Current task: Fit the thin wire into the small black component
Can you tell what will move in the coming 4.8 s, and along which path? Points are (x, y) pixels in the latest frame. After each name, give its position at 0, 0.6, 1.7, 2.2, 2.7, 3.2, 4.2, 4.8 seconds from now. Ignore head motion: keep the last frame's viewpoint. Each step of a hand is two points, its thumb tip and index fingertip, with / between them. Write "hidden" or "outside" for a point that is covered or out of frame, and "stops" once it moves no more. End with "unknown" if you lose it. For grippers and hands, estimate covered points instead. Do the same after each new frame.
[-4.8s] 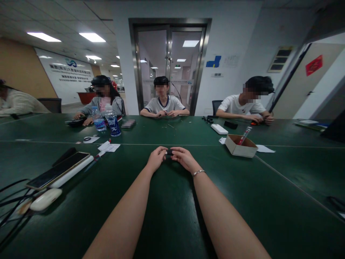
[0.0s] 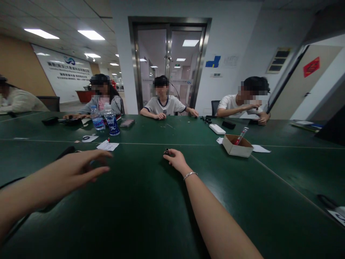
left hand: (107, 165)/(110, 156) (165, 154)/(165, 151) (164, 148)/(163, 153) (164, 148)/(162, 156) (164, 147)/(161, 157) (163, 147)/(161, 157) (164, 149)/(165, 149) (163, 149)/(164, 149)
right hand: (164, 156)/(164, 153) (166, 156)/(166, 151) (170, 153)/(171, 148) stops

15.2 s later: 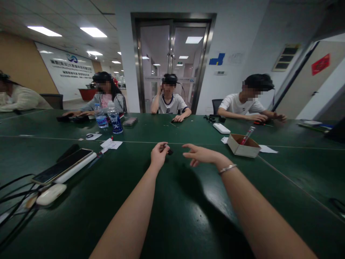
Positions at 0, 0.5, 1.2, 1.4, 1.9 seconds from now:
right hand: (182, 155)/(181, 150) (175, 149)/(176, 149) (176, 149)/(178, 147) (176, 150)/(177, 147) (175, 152)/(176, 147)

